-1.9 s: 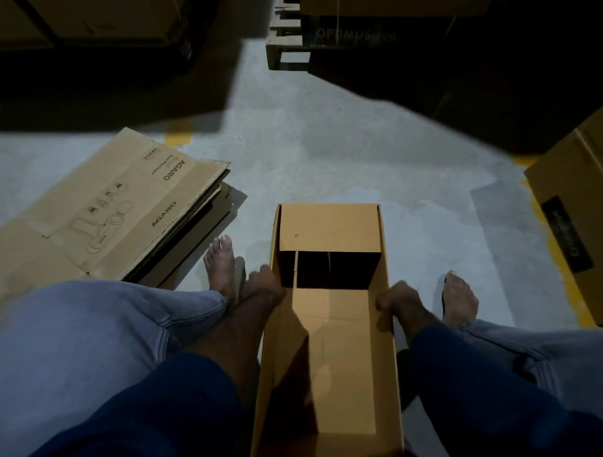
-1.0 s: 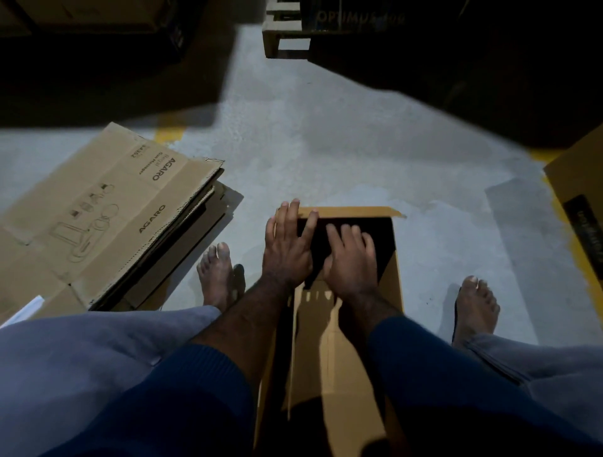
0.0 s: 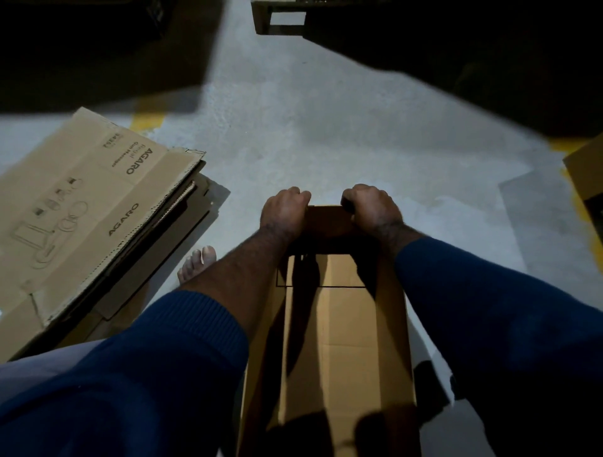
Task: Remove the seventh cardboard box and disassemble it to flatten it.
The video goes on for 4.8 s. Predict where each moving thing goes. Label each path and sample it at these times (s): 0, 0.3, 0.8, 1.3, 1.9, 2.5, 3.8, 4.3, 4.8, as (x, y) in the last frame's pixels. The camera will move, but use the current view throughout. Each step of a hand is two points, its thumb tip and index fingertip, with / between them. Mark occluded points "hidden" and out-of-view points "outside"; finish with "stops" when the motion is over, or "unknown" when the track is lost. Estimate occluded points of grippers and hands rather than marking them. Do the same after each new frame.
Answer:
brown Crompton cardboard box: (330, 335) (334, 331) (339, 329) (339, 344) (331, 369) (334, 289) (349, 233) (326, 206) (293, 166)
left hand: (298, 209)/(299, 205) (317, 228)/(310, 205) (326, 240)/(320, 198) (311, 279)/(308, 231) (261, 378)/(251, 366) (274, 307)/(255, 283) (250, 282)/(284, 303) unknown
right hand: (359, 213)/(347, 208) (385, 212)/(378, 201) (389, 211)/(385, 206) (385, 251)/(390, 217) (402, 393)/(407, 384) (397, 312)/(408, 295) (274, 311)/(284, 316) unknown

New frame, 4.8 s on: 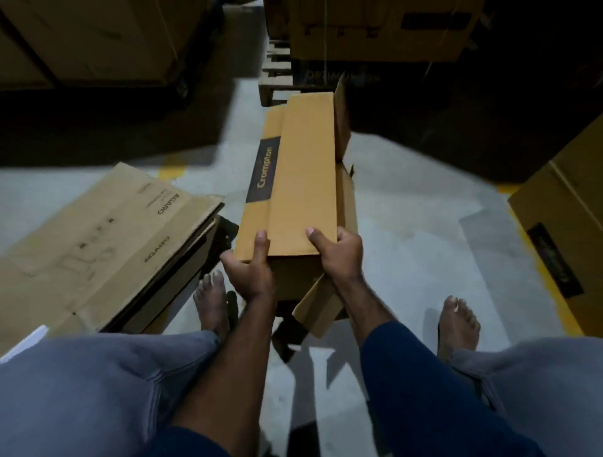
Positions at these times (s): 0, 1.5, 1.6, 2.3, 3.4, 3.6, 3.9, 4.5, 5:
brown Crompton cardboard box: (300, 203) (327, 244) (327, 245) (351, 258) (344, 261) (344, 259) (337, 260) (349, 260) (337, 261)
left hand: (258, 226)/(244, 244) (273, 264)/(242, 243) (242, 246)/(226, 244) (268, 297)/(272, 280) (302, 259)/(295, 264) (308, 258)/(293, 267) (300, 271)/(294, 269) (348, 259)/(339, 266) (364, 281)/(355, 290)
right hand: (309, 230)/(315, 230) (313, 301)/(357, 275) (313, 303)/(356, 274) (339, 313)/(354, 282) (313, 263)/(308, 263) (306, 268)/(308, 276) (313, 281)/(319, 268) (394, 285)/(397, 269) (407, 306)/(411, 307)

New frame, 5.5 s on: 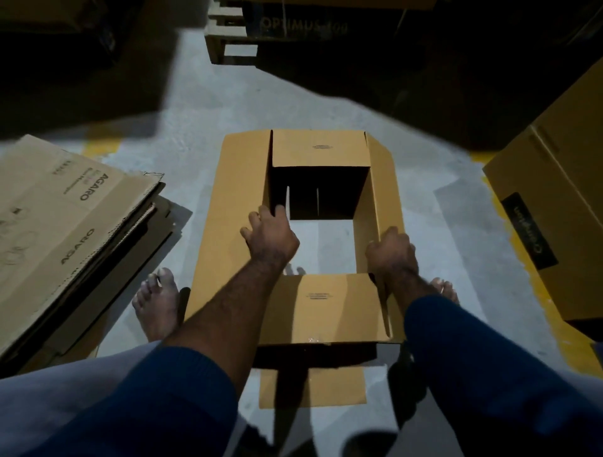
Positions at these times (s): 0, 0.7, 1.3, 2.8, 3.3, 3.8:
brown Crompton cardboard box: (306, 245) (315, 283) (309, 286) (308, 319) (311, 341) (312, 333)
left hand: (286, 234)/(279, 216) (259, 253)/(256, 268) (258, 240)/(240, 247) (262, 309)/(250, 312) (266, 450)/(236, 407) (247, 439)/(247, 417)
right hand: (375, 243)/(386, 241) (374, 245)/(379, 256) (366, 246)/(380, 255) (299, 334)/(324, 335) outside outside/(301, 440)

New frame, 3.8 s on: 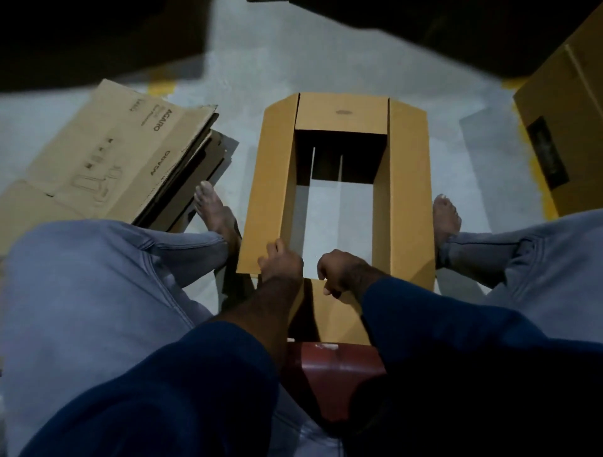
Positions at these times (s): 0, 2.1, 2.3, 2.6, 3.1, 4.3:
brown Crompton cardboard box: (337, 217) hidden (326, 246) (326, 239) (329, 215) (327, 215)

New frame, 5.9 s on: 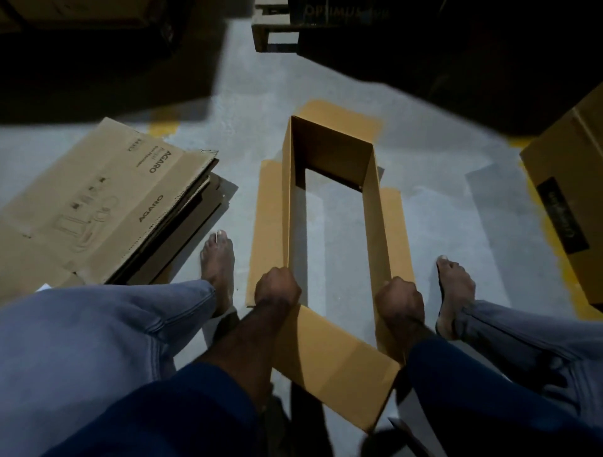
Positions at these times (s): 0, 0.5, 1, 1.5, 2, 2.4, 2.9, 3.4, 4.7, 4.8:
brown Crompton cardboard box: (332, 254) (324, 228) (324, 235) (325, 242) (322, 231) (315, 224) (322, 226) (338, 185) (299, 149) (296, 158)
left hand: (286, 279)/(285, 283) (316, 221)/(299, 231) (275, 277)/(267, 279) (336, 264)/(337, 269) (304, 241)/(300, 253) (277, 215)/(271, 233) (334, 221)/(319, 211) (309, 171)/(313, 171) (281, 107)/(290, 93) (283, 103)/(294, 91)
right hand: (389, 287)/(391, 293) (361, 258)/(361, 279) (376, 276)/(400, 284) (367, 266)/(358, 281) (349, 274)/(357, 269) (342, 273)/(344, 274) (318, 288)/(322, 281) (366, 172)/(361, 149) (463, 112)/(474, 131) (478, 76)/(498, 84)

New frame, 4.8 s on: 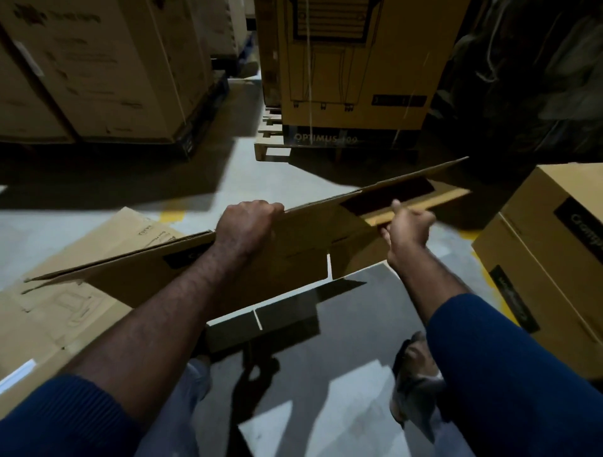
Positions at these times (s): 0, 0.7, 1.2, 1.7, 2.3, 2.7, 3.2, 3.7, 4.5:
brown Crompton cardboard box: (273, 253) (278, 273) (205, 314) outside outside outside outside outside outside
left hand: (267, 216)/(275, 208) (271, 224)/(277, 224) (184, 241)/(180, 224) (56, 230)/(24, 246) (43, 251)/(16, 261) (50, 265)/(21, 275) outside outside outside
right hand: (396, 202)/(412, 206) (339, 227)/(362, 213) (288, 209)/(310, 196) (159, 175)/(204, 165) (135, 204)/(162, 178) (90, 262)/(84, 235) (75, 236)/outside (36, 184)/(3, 185) (74, 247)/(49, 245)

